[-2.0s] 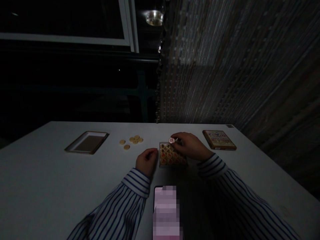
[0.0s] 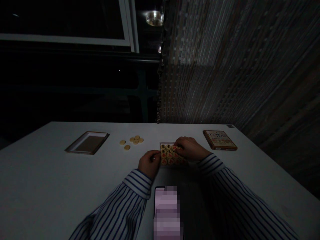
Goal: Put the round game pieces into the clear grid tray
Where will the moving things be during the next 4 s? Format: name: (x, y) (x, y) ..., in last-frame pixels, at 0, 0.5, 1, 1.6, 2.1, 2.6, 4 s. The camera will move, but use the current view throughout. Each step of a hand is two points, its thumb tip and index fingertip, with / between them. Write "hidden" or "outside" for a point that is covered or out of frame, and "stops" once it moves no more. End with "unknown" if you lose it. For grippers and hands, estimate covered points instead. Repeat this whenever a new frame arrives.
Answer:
right hand: (176, 150)/(175, 147) (176, 150)/(175, 148) (176, 150)/(175, 148) (178, 150)/(174, 148) (178, 150)/(174, 148) (178, 150)/(174, 148) (185, 143)/(181, 139)

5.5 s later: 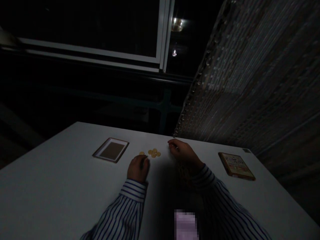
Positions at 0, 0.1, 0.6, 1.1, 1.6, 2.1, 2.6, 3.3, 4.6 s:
round wooden game piece with red character: hidden hidden hidden hidden (146, 155) (147, 158) (149, 159) (151, 157) (151, 161)
right hand: (171, 147)/(168, 143) (164, 149)/(160, 146) (157, 158)/(155, 155) (157, 160)/(154, 157) (157, 160)/(154, 157) (155, 161)/(153, 157) (150, 162)/(150, 158) (152, 160)/(151, 158) (162, 152)/(158, 146)

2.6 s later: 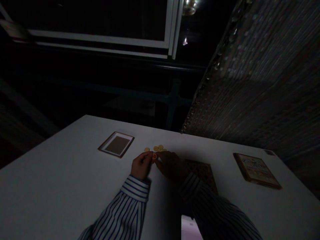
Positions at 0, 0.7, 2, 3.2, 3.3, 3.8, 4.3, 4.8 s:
round wooden game piece with red character: (154, 157) (157, 154) (157, 159) (166, 164) (167, 165) (180, 165) (188, 162) (188, 164)
left hand: (153, 154)/(153, 153) (157, 158)/(156, 151) (157, 160)/(156, 155) (167, 168)/(166, 162) (168, 168)/(167, 162) (181, 168)/(180, 161) (189, 164)/(188, 158) (188, 166)/(187, 160)
right hand: (156, 160)/(156, 155) (158, 158)/(156, 155) (169, 150)/(165, 144) (199, 155)/(195, 147) (200, 155)/(196, 147) (202, 155)/(197, 147) (203, 155)/(198, 147) (201, 157)/(198, 157)

